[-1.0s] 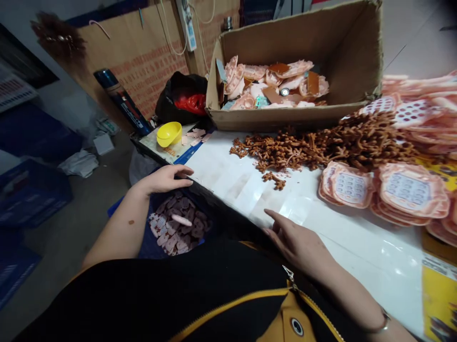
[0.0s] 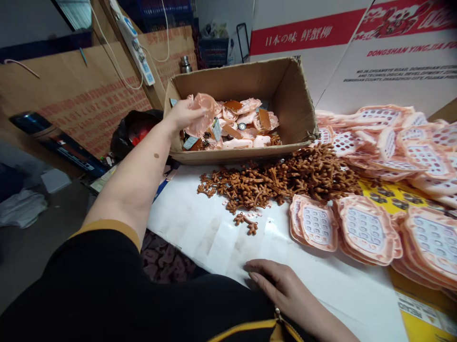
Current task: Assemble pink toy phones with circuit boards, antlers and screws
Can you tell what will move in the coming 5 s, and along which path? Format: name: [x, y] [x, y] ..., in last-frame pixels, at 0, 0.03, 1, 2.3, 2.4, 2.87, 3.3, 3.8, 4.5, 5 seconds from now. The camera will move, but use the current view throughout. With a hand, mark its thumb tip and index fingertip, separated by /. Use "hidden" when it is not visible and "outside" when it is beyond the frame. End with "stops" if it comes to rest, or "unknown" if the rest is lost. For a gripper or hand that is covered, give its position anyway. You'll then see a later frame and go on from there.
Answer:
pink toy phone back shell: [202, 114] [201, 109] [274, 224] [290, 286] [288, 284] [293, 298] [296, 303] [288, 310] [265, 271] [275, 309]
green and brown circuit board: [191, 143] [192, 142] hidden [329, 341] [322, 341] outside hidden hidden [338, 312] [322, 283]
small round speaker: hidden hidden [294, 250] [331, 283] [330, 284] [322, 284] [323, 278] [313, 299] [269, 249] [283, 282]
left hand: [210, 110]/[204, 112] [207, 104]/[204, 107] [277, 207]/[292, 206] [284, 273]/[301, 270] [284, 271]/[301, 268] [291, 281]/[306, 267] [294, 291]/[307, 278] [321, 334]/[322, 302] [282, 267]/[278, 248] [294, 299]/[295, 280]
right hand: [251, 271]/[242, 269] [251, 272]/[243, 269] [285, 269]/[277, 242] [328, 292]/[334, 277] [329, 293]/[337, 280] [328, 295]/[332, 288] [323, 289]/[332, 283] [306, 307]/[317, 292] [329, 311]/[329, 295] [327, 285]/[335, 262]

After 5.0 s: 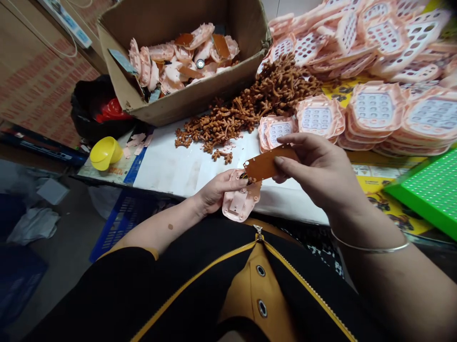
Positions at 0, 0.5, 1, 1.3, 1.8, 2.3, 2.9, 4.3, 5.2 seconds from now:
pink toy phone back shell: [241, 197] [239, 195] [239, 192] [241, 193] [244, 197] [244, 199] [245, 200] [250, 182] [243, 191]
green and brown circuit board: [270, 163] [275, 165] [276, 161] [268, 156] [265, 158] [265, 159] [279, 171] [287, 180] [263, 164]
left hand: [250, 181]/[257, 176] [256, 183]/[255, 177] [256, 182]/[254, 179] [254, 184]/[252, 176] [256, 189]/[256, 181] [254, 189]/[256, 183] [257, 187]/[255, 194] [252, 182]/[257, 175] [249, 176]/[251, 171]
right hand: [271, 162]/[278, 145] [275, 163]/[286, 147] [281, 157]/[299, 168] [268, 143]/[284, 154] [265, 145]/[281, 152] [264, 150]/[280, 155] [289, 164]/[300, 162] [299, 176]/[299, 171] [272, 166]/[266, 163]

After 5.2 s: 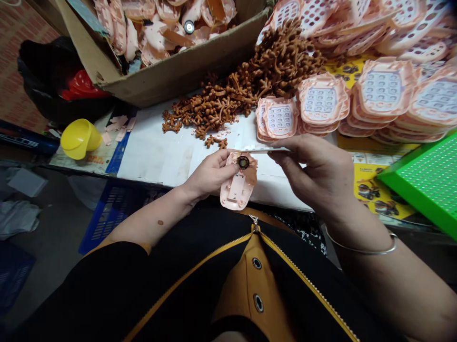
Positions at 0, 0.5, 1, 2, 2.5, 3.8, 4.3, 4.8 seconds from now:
pink toy phone back shell: [239, 181] [237, 172] [238, 172] [239, 172] [241, 173] [286, 175] [293, 174] [393, 203]
green and brown circuit board: [263, 151] [244, 176] [245, 173] [244, 173] [242, 173] [287, 175] [293, 175] [392, 204]
small round speaker: [243, 162] [239, 152] [240, 151] [240, 151] hidden hidden hidden hidden
left hand: [246, 165]/[247, 159] [242, 159]/[245, 149] [243, 159]/[245, 149] [244, 160]/[245, 148] [246, 164]/[249, 153] [308, 179]/[307, 161] [314, 180]/[309, 164] [430, 219]/[427, 200]
right hand: [273, 154]/[266, 151] [252, 192]/[247, 183] [246, 194]/[246, 179] [251, 188]/[243, 179] [238, 200]/[238, 184] [287, 184]/[291, 153] [295, 188]/[306, 154] unknown

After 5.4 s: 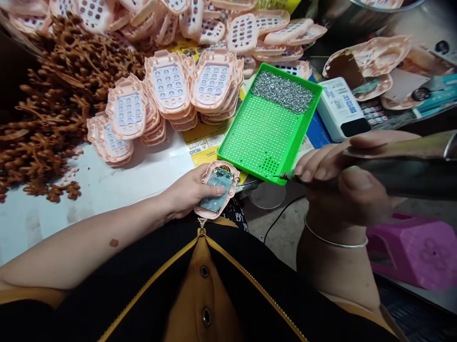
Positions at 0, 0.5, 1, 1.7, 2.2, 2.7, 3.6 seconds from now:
electric screwdriver: [386, 172] [378, 172] [348, 173] [279, 174] [277, 171] [277, 167] [300, 182]
right hand: [337, 178]/[336, 167] [317, 179]/[318, 177] unknown

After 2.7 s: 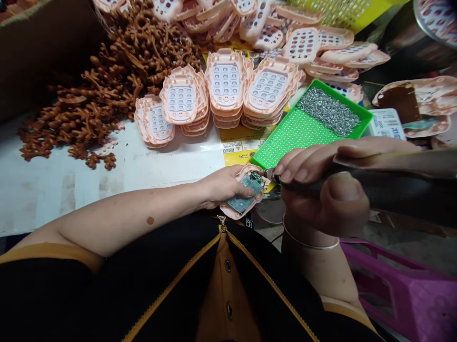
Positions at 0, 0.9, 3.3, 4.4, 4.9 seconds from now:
pink toy phone back shell: [244, 192] [244, 192] [223, 169] [224, 172] [109, 196]
green and brown circuit board: [245, 193] [245, 193] [224, 169] [224, 172] [108, 198]
electric screwdriver: [378, 182] [409, 202] [351, 222] hidden hidden
left hand: [258, 197]/[261, 183] [257, 197]/[260, 184] [235, 169]/[231, 153] [234, 174]/[231, 157] [109, 197]/[125, 174]
right hand: [327, 181]/[308, 185] [386, 193]/[338, 200] [293, 211]/[269, 199] unknown

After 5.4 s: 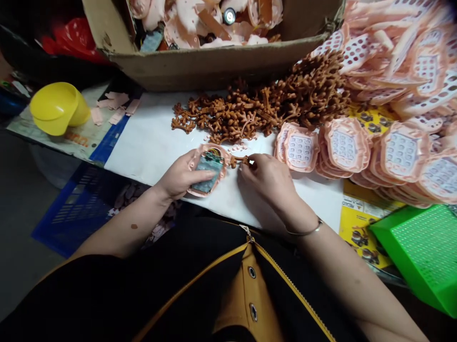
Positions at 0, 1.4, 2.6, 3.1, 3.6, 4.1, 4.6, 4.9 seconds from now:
pink toy phone back shell: [207, 170] [259, 206] [256, 209] [256, 209] [256, 209] stops
green and brown circuit board: [206, 173] [259, 208] [256, 210] stops
brown plastic antlers: [240, 161] [287, 183] [280, 187] [277, 197] [287, 190] [291, 197] [286, 197] [286, 197]
left hand: [220, 175]/[221, 154] [276, 215]/[273, 201] [274, 218]/[270, 204] [274, 219]/[272, 205] [272, 221]/[271, 206] [273, 225]/[274, 213] [269, 225]/[268, 211] [270, 225]/[268, 212]
right hand: [244, 165]/[246, 166] [290, 196]/[290, 188] [283, 200]/[286, 199] [286, 204]/[288, 206] [298, 198]/[291, 195] [289, 197]/[283, 188] [283, 196]/[278, 189] [283, 198]/[278, 189]

